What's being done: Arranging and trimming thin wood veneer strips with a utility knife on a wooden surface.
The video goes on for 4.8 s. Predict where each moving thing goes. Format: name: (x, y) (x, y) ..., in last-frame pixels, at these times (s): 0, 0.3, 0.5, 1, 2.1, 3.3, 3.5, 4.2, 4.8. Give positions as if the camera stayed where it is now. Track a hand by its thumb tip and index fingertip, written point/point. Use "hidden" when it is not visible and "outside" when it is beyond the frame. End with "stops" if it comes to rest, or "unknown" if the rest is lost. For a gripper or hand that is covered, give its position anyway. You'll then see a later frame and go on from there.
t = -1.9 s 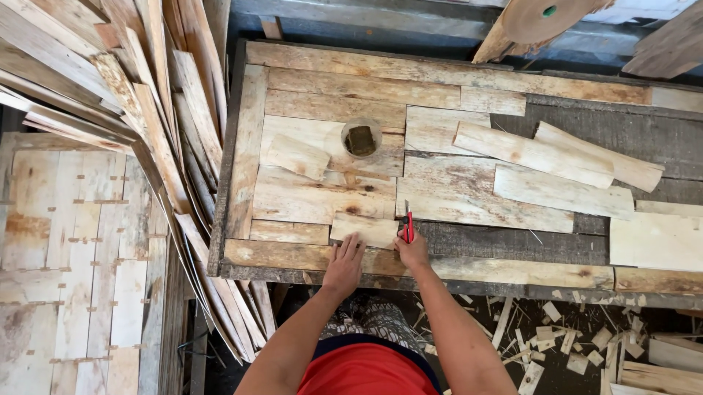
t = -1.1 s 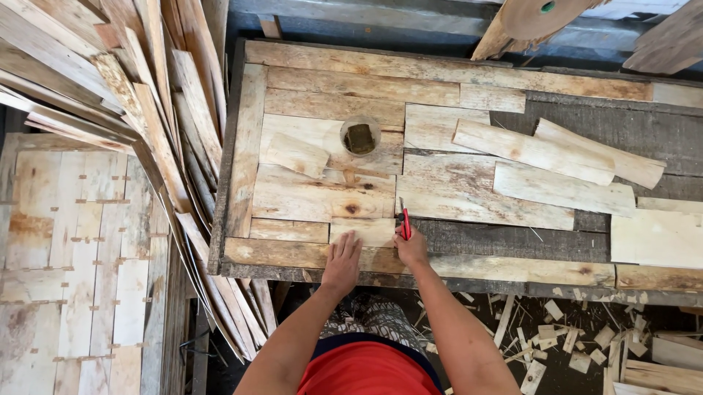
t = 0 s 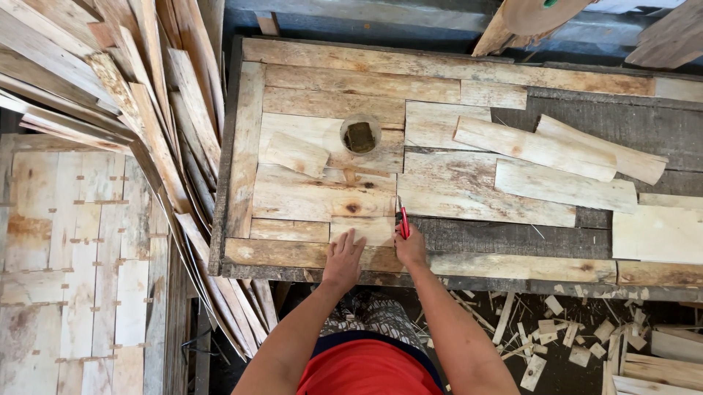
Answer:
red utility knife: (403, 223) (403, 224) (402, 224) (404, 225) (367, 213) (369, 215) (369, 215) (370, 215) (366, 226)
left hand: (358, 267)/(362, 237) (358, 267)/(362, 236) (357, 264)/(362, 236) (356, 265)/(362, 236) (356, 263)/(362, 236) (332, 230)/(325, 208) stops
right hand: (394, 234)/(397, 229) (393, 235)/(398, 231) (394, 235)/(398, 231) (393, 235)/(399, 232) (376, 228)/(370, 205) (379, 230)/(373, 208) (379, 231)/(373, 208) (378, 229)/(374, 208) (375, 234)/(371, 221)

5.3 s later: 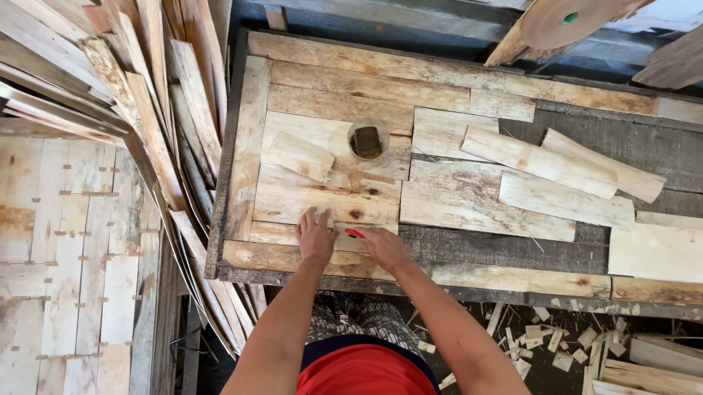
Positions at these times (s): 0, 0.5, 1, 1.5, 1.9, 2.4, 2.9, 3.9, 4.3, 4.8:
red utility knife: (355, 233) (353, 232) (353, 232) (352, 232) (349, 231) (351, 231) (353, 231) (356, 231) (364, 233) (371, 233)
right hand: (362, 239)/(357, 230) (361, 237)/(355, 228) (361, 235)/(357, 227) (361, 234)/(356, 228) (360, 234)/(353, 224) (366, 234)/(356, 225) (369, 234)/(357, 224) (373, 232)/(363, 226) (380, 235)/(370, 228) (391, 236)/(374, 226)

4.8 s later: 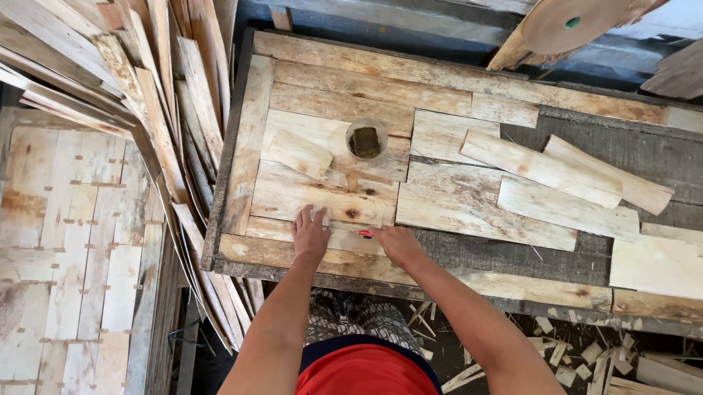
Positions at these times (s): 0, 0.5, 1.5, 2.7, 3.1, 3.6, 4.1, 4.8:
red utility knife: (367, 234) (376, 234) (387, 235) (397, 238) (399, 238) (399, 238) (400, 239) (394, 234)
right hand: (386, 237)/(371, 227) (391, 238)/(382, 230) (403, 238)/(393, 232) (412, 240)/(401, 233) (410, 239)/(401, 232) (412, 240)/(402, 232) (410, 240)/(405, 235) (402, 239)/(396, 232)

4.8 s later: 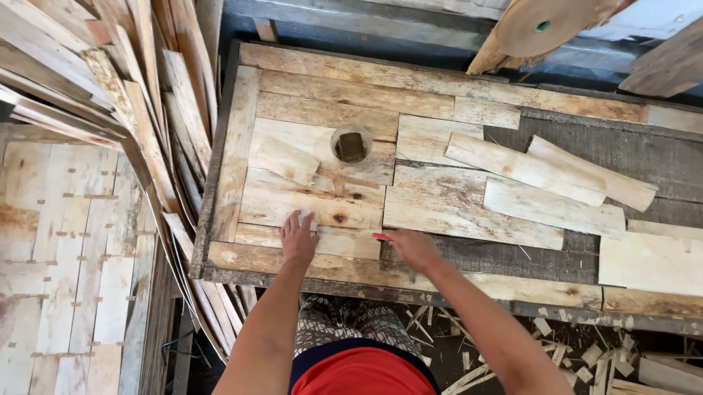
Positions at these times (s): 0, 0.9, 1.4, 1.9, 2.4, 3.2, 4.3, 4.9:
red utility knife: (382, 237) (340, 224) (342, 229) (351, 231) (354, 234) (392, 235) stops
left hand: (319, 238)/(312, 212) (319, 237)/(311, 212) (319, 237)/(311, 213) (319, 238)/(310, 213) (320, 238)/(310, 213) (319, 238)/(312, 213) (318, 239)/(311, 213) (317, 244)/(316, 228)
right hand: (390, 241)/(384, 234) (344, 232)/(339, 223) (345, 236)/(345, 228) (351, 246)/(359, 230) (359, 241)/(367, 241) (384, 241)/(389, 241) (373, 246)/(386, 247) (374, 245)/(386, 246)

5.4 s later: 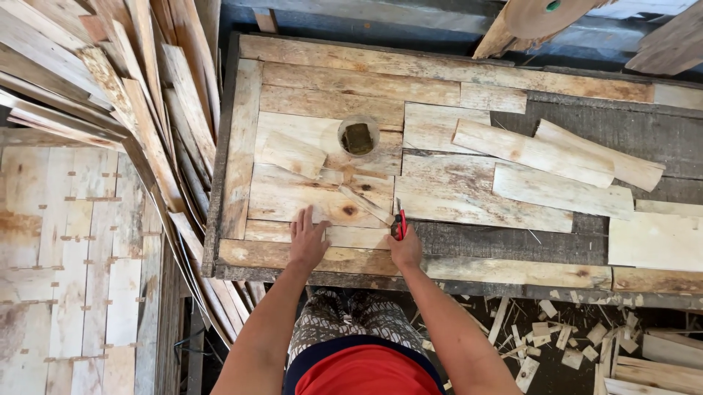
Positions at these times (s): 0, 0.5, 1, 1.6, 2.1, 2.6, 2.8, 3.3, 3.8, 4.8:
red utility knife: (400, 225) (398, 225) (399, 226) (401, 232) (397, 230) (397, 231) (398, 231) (401, 231) (411, 232) (440, 239)
left hand: (330, 242)/(329, 224) (325, 239)/(332, 225) (368, 261)/(373, 239) (371, 266)/(374, 239) (369, 267)/(375, 238) (370, 267)/(375, 238) (371, 268)/(374, 238) (373, 268)/(374, 238) (373, 268)/(374, 237) (367, 266)/(373, 244)
right hand: (384, 236)/(397, 236) (384, 237)/(398, 236) (384, 236)/(400, 233) (403, 236)/(401, 228) (401, 232)/(397, 228) (403, 236)/(400, 230) (411, 235)/(400, 226) (419, 234)/(406, 225) (428, 236)/(416, 227) (384, 237)/(382, 229)

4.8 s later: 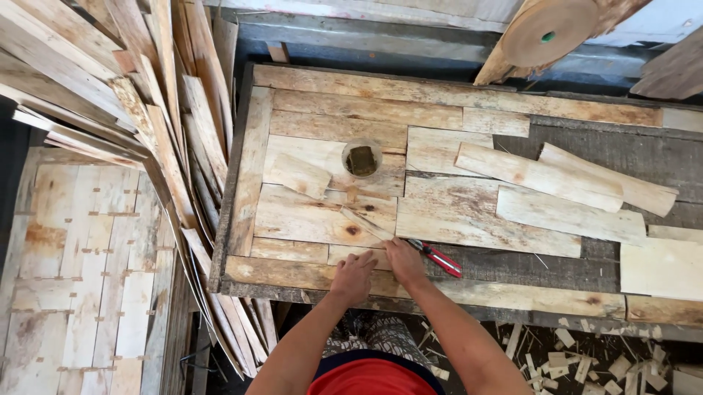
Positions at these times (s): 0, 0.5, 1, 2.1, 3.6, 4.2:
narrow veneer sliver: (368, 225) (361, 221) (362, 219) (336, 178) (332, 176) (349, 176)
left hand: (366, 282)/(374, 260) (366, 284)/(373, 263) (363, 274)/(369, 263) (323, 242)/(323, 228) (314, 222)/(313, 199) (307, 221)/(306, 212)
right hand: (384, 254)/(382, 246) (373, 236)/(375, 233) (368, 234)/(372, 228) (329, 187)/(335, 192) (325, 188)/(330, 192) (339, 191)/(339, 191)

